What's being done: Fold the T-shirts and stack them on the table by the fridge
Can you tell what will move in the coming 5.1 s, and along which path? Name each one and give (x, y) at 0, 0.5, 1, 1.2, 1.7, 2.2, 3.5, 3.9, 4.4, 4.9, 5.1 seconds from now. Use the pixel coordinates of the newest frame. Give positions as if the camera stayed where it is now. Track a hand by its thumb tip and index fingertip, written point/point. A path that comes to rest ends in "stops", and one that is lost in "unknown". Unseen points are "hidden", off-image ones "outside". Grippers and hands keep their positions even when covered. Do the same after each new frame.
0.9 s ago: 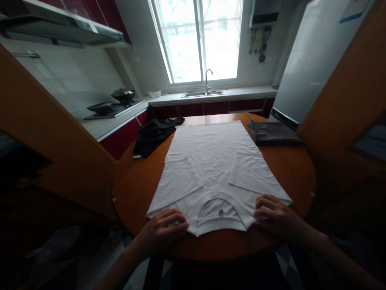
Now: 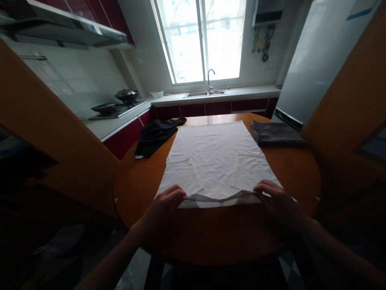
white T-shirt: (214, 161) (215, 158) (213, 158) (214, 159) (215, 159) (215, 156) (217, 179) (215, 163) (213, 159) stops
left hand: (184, 197)/(185, 203) (189, 182)/(188, 186) (155, 199)/(157, 193) (157, 200)/(157, 201) (158, 197)/(159, 194) (158, 184)/(157, 183) (141, 217)/(138, 223) (154, 161)/(153, 161) (168, 165)/(167, 167) (168, 161)/(166, 164) (168, 162)/(165, 164)
right hand: (256, 192)/(256, 198) (245, 178)/(246, 183) (280, 189)/(280, 187) (279, 190)/(279, 192) (277, 187)/(275, 186) (275, 174)/(274, 174) (293, 196)/(292, 197) (270, 148)/(269, 149) (255, 155)/(256, 157) (254, 151)/(256, 155) (254, 150)/(256, 154)

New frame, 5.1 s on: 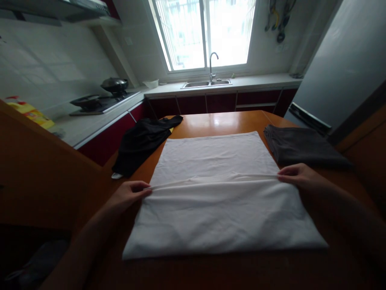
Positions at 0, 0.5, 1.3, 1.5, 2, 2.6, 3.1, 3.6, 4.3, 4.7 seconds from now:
left hand: (153, 191)/(151, 190) (155, 191)/(153, 188) (191, 173)/(191, 171) (195, 179)/(199, 170) (206, 203)/(207, 185) (195, 205)/(196, 187) (181, 212)/(182, 192) (169, 223)/(171, 200) (134, 257)/(144, 232) (118, 257)/(141, 244)
right hand: (278, 177)/(277, 178) (276, 177)/(275, 178) (236, 169)/(236, 169) (234, 173)/(233, 166) (237, 198)/(235, 178) (263, 190)/(265, 175) (260, 204)/(256, 182) (263, 224)/(256, 197) (311, 246)/(297, 219) (320, 240)/(302, 234)

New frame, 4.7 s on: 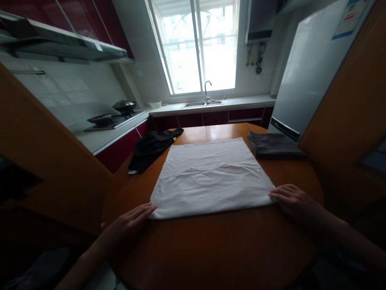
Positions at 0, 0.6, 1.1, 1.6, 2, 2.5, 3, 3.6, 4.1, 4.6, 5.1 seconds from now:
white T-shirt: (211, 176) (212, 186) (213, 218) (211, 191) (208, 173) (208, 174) (207, 173) stops
left hand: (141, 218)/(157, 210) (135, 233)/(146, 228) (108, 279)/(118, 281) (120, 199)/(126, 203) (150, 162)/(152, 164) (167, 164)/(165, 166) (168, 162)/(166, 164) (185, 162)/(183, 156) (204, 164)/(202, 157) (206, 167)/(208, 160) (204, 163)/(204, 156)
right hand: (281, 200)/(270, 199) (292, 210)/(284, 208) (329, 237)/(317, 238) (300, 179)/(293, 179) (260, 146)/(258, 148) (246, 152)/(245, 153) (246, 152)/(245, 153) (231, 152)/(231, 147) (213, 163)/(214, 155) (216, 163)/(217, 155) (232, 153)/(233, 147)

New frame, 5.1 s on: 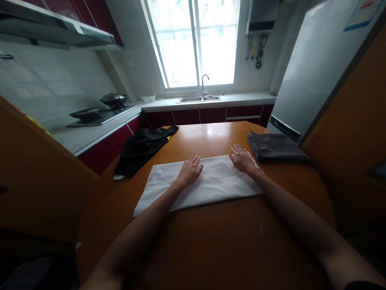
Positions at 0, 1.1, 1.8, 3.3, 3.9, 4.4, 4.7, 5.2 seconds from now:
left hand: (201, 167)/(200, 159) (209, 176)/(211, 167) (208, 176)/(207, 166) (159, 194)/(161, 182) (208, 186)/(209, 175) (208, 186)/(209, 175) (208, 186)/(209, 175) (220, 207)/(227, 189)
right hand: (231, 155)/(232, 148) (213, 180)/(212, 168) (234, 172)/(234, 163) (234, 172)/(234, 164) (243, 164)/(240, 158) (264, 157)/(257, 152) (260, 164)/(257, 163) (256, 167)/(260, 166)

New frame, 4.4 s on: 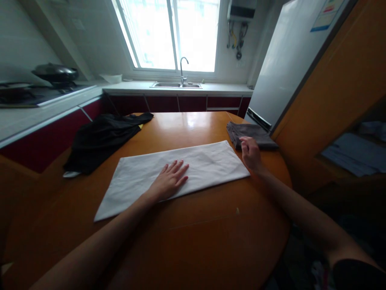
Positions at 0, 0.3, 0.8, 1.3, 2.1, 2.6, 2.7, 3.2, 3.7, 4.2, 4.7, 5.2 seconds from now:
white T-shirt: (180, 172) (180, 172) (180, 172) (177, 173) (157, 181) (155, 180) (154, 181) (148, 177) (145, 183) (143, 185) (145, 185) (148, 185)
left hand: (187, 177)/(188, 166) (187, 177)/(188, 166) (200, 196)/(207, 178) (203, 203)/(211, 183) (166, 153)/(166, 144) (170, 168)/(168, 153) (170, 168)/(167, 152) (136, 160)/(133, 142) (124, 184)/(124, 161) (116, 192)/(117, 164) (115, 194)/(119, 166) (123, 179)/(122, 160)
right hand: (241, 146)/(236, 142) (238, 152)/(236, 152) (234, 156)/(238, 154) (232, 155)/(236, 155) (176, 152)/(175, 146) (182, 157)/(180, 154) (190, 161)/(188, 156) (193, 188)/(177, 176) (192, 193)/(173, 186) (191, 193)/(173, 187) (190, 192)/(170, 190) (189, 193)/(170, 191)

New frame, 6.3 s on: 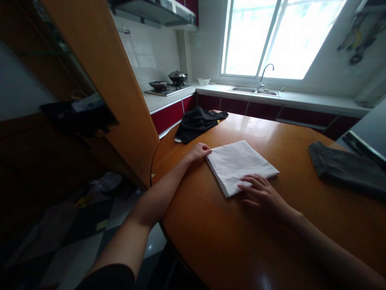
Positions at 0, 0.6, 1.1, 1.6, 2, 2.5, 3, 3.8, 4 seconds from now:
left hand: (212, 151)/(210, 152) (213, 151)/(211, 152) (214, 149)/(213, 145) (214, 150)/(213, 147) (225, 155)/(226, 147) (225, 158)/(225, 149) (222, 157)/(223, 148) (225, 155)/(224, 147) (243, 172)/(245, 161)
right hand: (247, 196)/(240, 186) (234, 188)/(232, 190) (234, 189)/(231, 189) (231, 194)/(226, 195) (235, 184)/(231, 172) (238, 153)/(238, 143) (237, 146)/(241, 139) (263, 151)/(261, 152) (263, 158)/(264, 160)

